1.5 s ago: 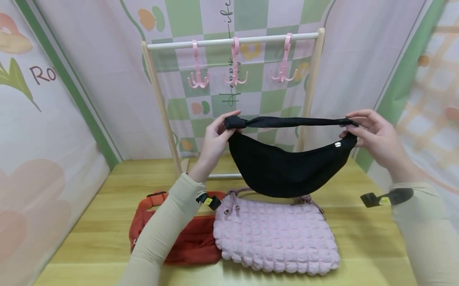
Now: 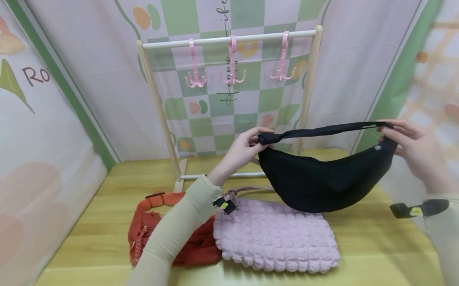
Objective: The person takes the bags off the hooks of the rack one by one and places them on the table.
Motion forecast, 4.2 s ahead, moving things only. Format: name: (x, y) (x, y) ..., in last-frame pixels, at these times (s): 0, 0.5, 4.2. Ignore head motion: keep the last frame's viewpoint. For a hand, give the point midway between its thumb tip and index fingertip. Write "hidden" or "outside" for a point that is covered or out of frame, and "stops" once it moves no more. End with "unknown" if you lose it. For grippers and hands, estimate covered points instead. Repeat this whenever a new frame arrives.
black crescent shoulder bag: (324, 183) (340, 194) (359, 236)
left hand: (281, 138) (294, 151) (303, 184)
right hand: (390, 126) (405, 135) (398, 182)

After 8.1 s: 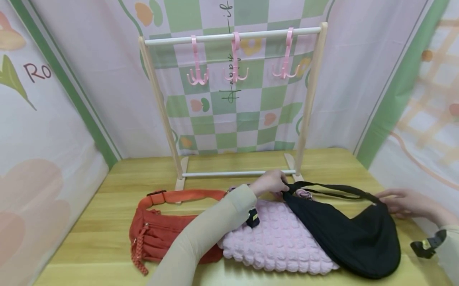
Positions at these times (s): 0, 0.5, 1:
left hand: (297, 189) (298, 187) (294, 175)

